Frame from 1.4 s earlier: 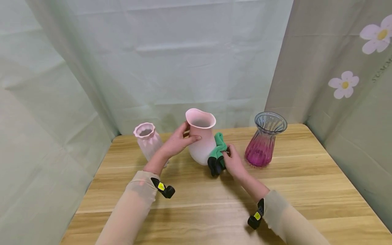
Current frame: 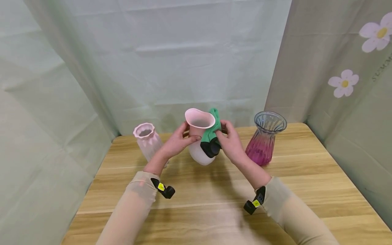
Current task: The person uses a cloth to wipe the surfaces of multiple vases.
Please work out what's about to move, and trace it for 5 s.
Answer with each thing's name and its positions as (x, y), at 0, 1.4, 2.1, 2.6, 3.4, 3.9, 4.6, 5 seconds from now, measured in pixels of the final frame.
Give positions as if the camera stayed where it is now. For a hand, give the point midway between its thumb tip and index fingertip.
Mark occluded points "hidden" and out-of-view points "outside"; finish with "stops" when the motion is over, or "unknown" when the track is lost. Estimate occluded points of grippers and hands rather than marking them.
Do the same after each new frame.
green and black cloth: (212, 134) (229, 137) (230, 138) (227, 137) (212, 133) (215, 147) (216, 150) (213, 140)
right hand: (209, 126) (230, 131) (229, 132) (227, 131) (207, 125) (212, 141) (213, 142) (210, 132)

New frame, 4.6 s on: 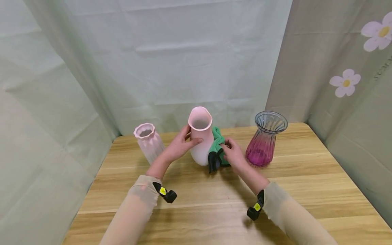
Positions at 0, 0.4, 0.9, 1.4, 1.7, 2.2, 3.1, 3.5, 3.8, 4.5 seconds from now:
green and black cloth: (217, 150) (214, 140) (213, 132) (215, 140) (217, 151) (217, 150) (213, 132) (221, 133) (229, 136) (231, 137)
right hand: (213, 142) (210, 132) (209, 124) (211, 133) (213, 144) (213, 142) (210, 123) (220, 125) (227, 127) (230, 129)

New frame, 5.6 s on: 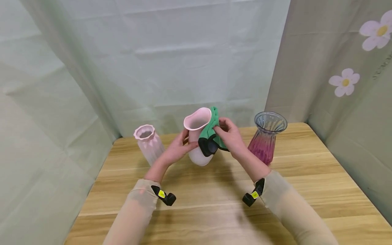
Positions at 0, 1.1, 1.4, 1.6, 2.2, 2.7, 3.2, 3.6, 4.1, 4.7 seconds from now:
green and black cloth: (210, 133) (216, 151) (216, 150) (216, 150) (211, 134) (211, 132) (215, 147) (215, 150) (213, 137) (216, 131)
right hand: (207, 124) (213, 145) (213, 145) (213, 143) (207, 125) (207, 125) (212, 140) (212, 143) (211, 129) (214, 123)

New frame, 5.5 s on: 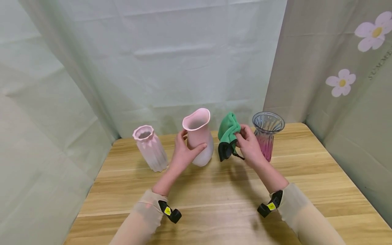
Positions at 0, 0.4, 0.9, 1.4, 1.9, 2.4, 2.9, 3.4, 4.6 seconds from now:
green and black cloth: (228, 136) (228, 138) (227, 138) (212, 134) (211, 135) (216, 151) (216, 150) (213, 141) (214, 144)
right hand: (228, 130) (228, 131) (227, 131) (211, 124) (206, 125) (213, 143) (214, 143) (210, 131) (212, 136)

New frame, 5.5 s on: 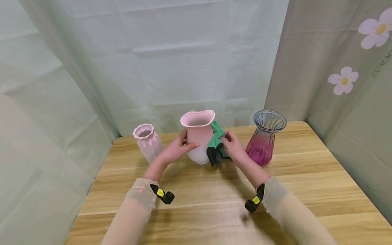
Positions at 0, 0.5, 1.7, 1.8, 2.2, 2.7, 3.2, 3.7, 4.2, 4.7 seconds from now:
green and black cloth: (216, 144) (215, 130) (228, 133) (228, 133) (229, 134) (224, 132) (213, 132) (215, 141) (219, 148) (217, 145)
right hand: (213, 136) (211, 123) (228, 126) (228, 127) (229, 127) (223, 125) (208, 122) (211, 130) (215, 141) (213, 136)

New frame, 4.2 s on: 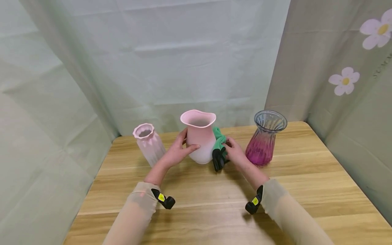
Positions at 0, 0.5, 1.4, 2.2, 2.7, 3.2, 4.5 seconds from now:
green and black cloth: (219, 148) (217, 145) (212, 132) (219, 150) (218, 150) (213, 141) (212, 133)
right hand: (215, 141) (214, 136) (208, 123) (215, 144) (214, 142) (211, 130) (210, 125)

